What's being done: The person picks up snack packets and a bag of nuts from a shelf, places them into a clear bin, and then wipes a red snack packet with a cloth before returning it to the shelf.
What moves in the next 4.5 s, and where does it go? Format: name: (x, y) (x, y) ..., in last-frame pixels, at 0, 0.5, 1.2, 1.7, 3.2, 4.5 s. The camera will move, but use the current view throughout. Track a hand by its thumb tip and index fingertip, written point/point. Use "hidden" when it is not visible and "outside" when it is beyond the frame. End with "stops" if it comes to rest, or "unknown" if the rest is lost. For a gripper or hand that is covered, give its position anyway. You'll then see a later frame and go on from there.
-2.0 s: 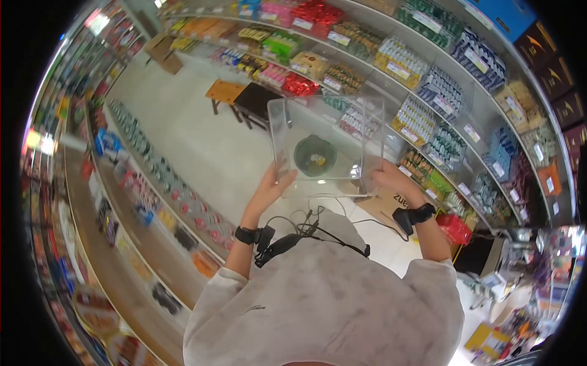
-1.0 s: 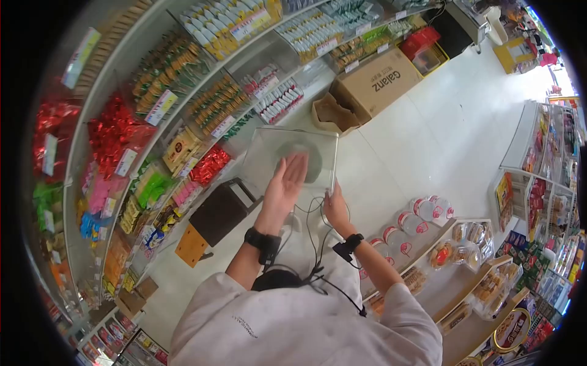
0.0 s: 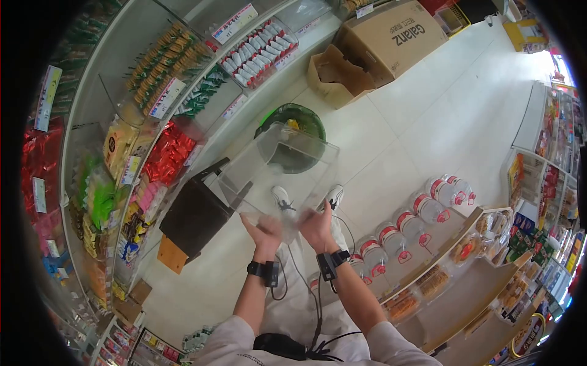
clear plastic bin: (280, 180) (287, 186) (286, 186) (276, 187) hidden (557, 246)
left hand: (241, 213)/(259, 227) (252, 208)/(258, 225) (230, 208)/(251, 226) (215, 213)/(238, 232) unknown
right hand: (326, 199)/(312, 211) (321, 203)/(311, 218) (371, 194)/(404, 164) (321, 259)/(339, 222) outside (528, 298)/(527, 285)

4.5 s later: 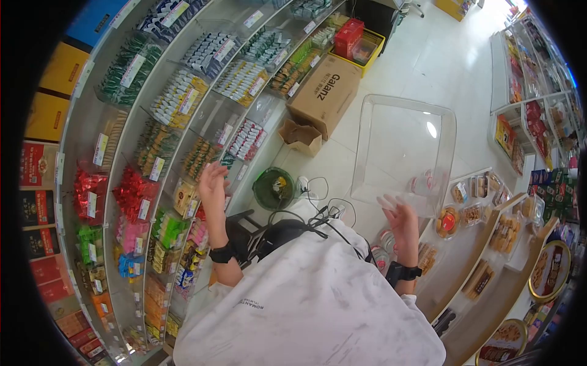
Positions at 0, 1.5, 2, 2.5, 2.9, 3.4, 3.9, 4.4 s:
clear plastic bin: (404, 156) (468, 18) (489, 11) (507, 25) (508, 26) (515, 35) (525, 37) (525, 36)
left hand: (220, 173)/(218, 163) (455, 19)/(442, 10) outside (493, 13)/(493, 15) (498, 20)/(498, 22) (500, 16)/(498, 19) (515, 22)/(510, 23) (517, 27)/(514, 27)
right hand: (401, 204)/(395, 196) (484, 41)/(477, 41) (497, 26)/(494, 28) (514, 40)/(508, 42) (507, 28)/(501, 26) (515, 38)/(514, 38) (526, 43)/(524, 42) (526, 37)/(524, 37)

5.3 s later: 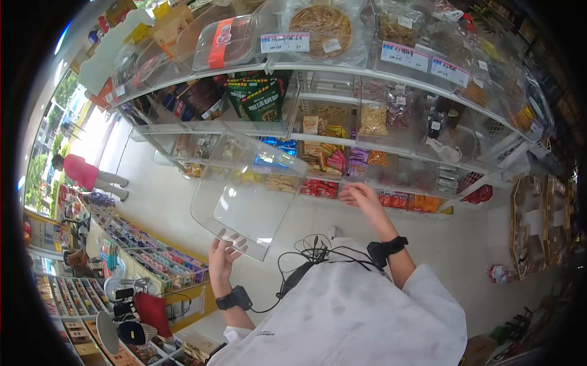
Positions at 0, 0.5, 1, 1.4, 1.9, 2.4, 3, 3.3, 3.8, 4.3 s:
clear plastic bin: (249, 192) (310, 162) (308, 147) (307, 143) (299, 142) (316, 127) (312, 112) (314, 112) (316, 107) (316, 107)
left hand: (228, 241)/(227, 231) (282, 210)/(281, 202) (291, 189)/(293, 185) (291, 183)/(287, 177) (284, 181)/(280, 176) (306, 149)/(310, 151) (319, 122)/(320, 124) (322, 125)/(321, 127) (272, 171)/(273, 164) (230, 229)/(233, 220)
right hand: (350, 189)/(343, 189) (401, 173)/(393, 172) (419, 164)/(411, 164) (423, 160)/(415, 160) (422, 159)/(414, 159) (424, 163)/(416, 163) (432, 168)/(425, 167) (428, 165)/(421, 165) (385, 110)/(385, 114) (374, 118)/(375, 117)

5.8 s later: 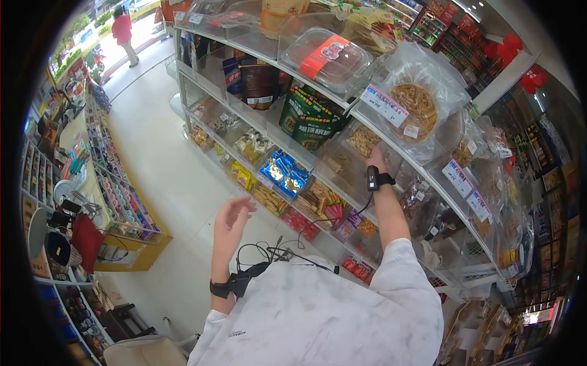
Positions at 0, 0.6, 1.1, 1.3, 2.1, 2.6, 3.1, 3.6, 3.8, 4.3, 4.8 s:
clear bag of nuts: (362, 140) (357, 147) (354, 156) (353, 157) (359, 147) (359, 147) (364, 146) stops
white cloth: (431, 253) (431, 253) (431, 253) (431, 253) (431, 253) (431, 253) (431, 253) (431, 253) (431, 253) (427, 250) (446, 247)
left hand: (246, 209)/(249, 200) (241, 216)/(246, 209) (239, 219)/(244, 213) (237, 222)/(242, 216) (242, 220)/(247, 216) (246, 223)/(247, 213) (269, 234)/(273, 223) (310, 249)/(320, 241) (332, 256)/(341, 248) (383, 279)/(404, 266) (378, 253)/(397, 238)
right hand: (367, 142)/(367, 139) (360, 151)/(364, 150) (362, 162)/(365, 160) (364, 158)/(365, 155) (365, 145)/(372, 143) (370, 143)/(369, 142) (382, 218)/(382, 209) (418, 261)/(418, 254) (431, 262)/(445, 255) (432, 259)/(440, 253) (455, 264)/(456, 260)

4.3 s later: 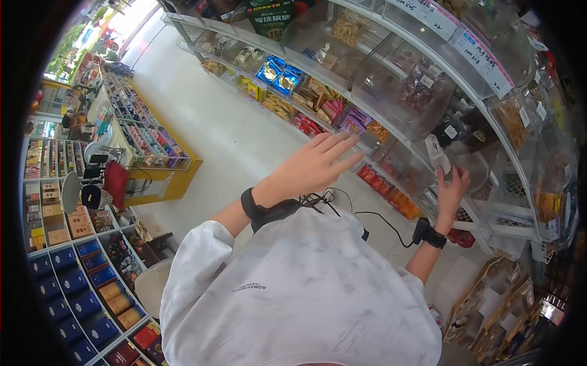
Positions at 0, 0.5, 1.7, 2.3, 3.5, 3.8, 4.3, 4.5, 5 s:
white cloth: (437, 155) (464, 156) (294, 265) (264, 219) (222, 109) (227, 110) (225, 125) (223, 127) (209, 148)
left hand: (334, 169)/(361, 151) (328, 132)/(348, 107) (257, 99)/(267, 99) (224, 91)/(232, 91) (156, 131)/(161, 129) (164, 134)/(159, 141) (169, 147)/(169, 154) (167, 153)/(166, 160) (171, 150)/(163, 142)
right hand: (443, 169)/(455, 163) (474, 184)/(478, 180) (275, 270)/(276, 262) (230, 213)/(230, 208) (190, 110)/(196, 99) (192, 109)/(199, 106) (191, 117)/(196, 114) (195, 119)/(201, 116) (203, 149)/(205, 135)

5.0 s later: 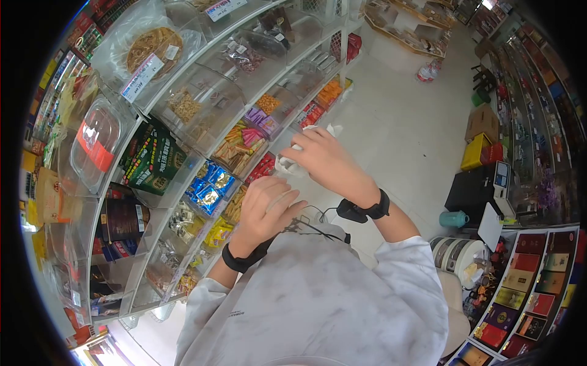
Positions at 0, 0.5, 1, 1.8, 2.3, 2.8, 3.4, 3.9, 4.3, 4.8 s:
white cloth: (303, 154) (274, 193) (293, 171) (375, 211) (348, 195) (333, 228) (351, 252) (380, 268) (361, 242) (278, 189)
left hand: (303, 203)/(297, 189) (328, 202)/(331, 196) (211, 207)/(209, 203) (211, 270)/(213, 266) (215, 288)/(217, 283) (189, 250)/(195, 248) (209, 233)/(214, 232) (233, 239)/(239, 239) (251, 239)/(255, 244) (226, 254)/(231, 257)
right hand: (304, 161)/(290, 155) (286, 202)/(272, 188) (296, 164)/(294, 160) (379, 209)/(374, 210) (354, 184)/(348, 185) (342, 220)/(336, 221) (364, 252)/(356, 248) (395, 264)/(386, 262) (369, 237)/(365, 235) (276, 177)/(282, 178)

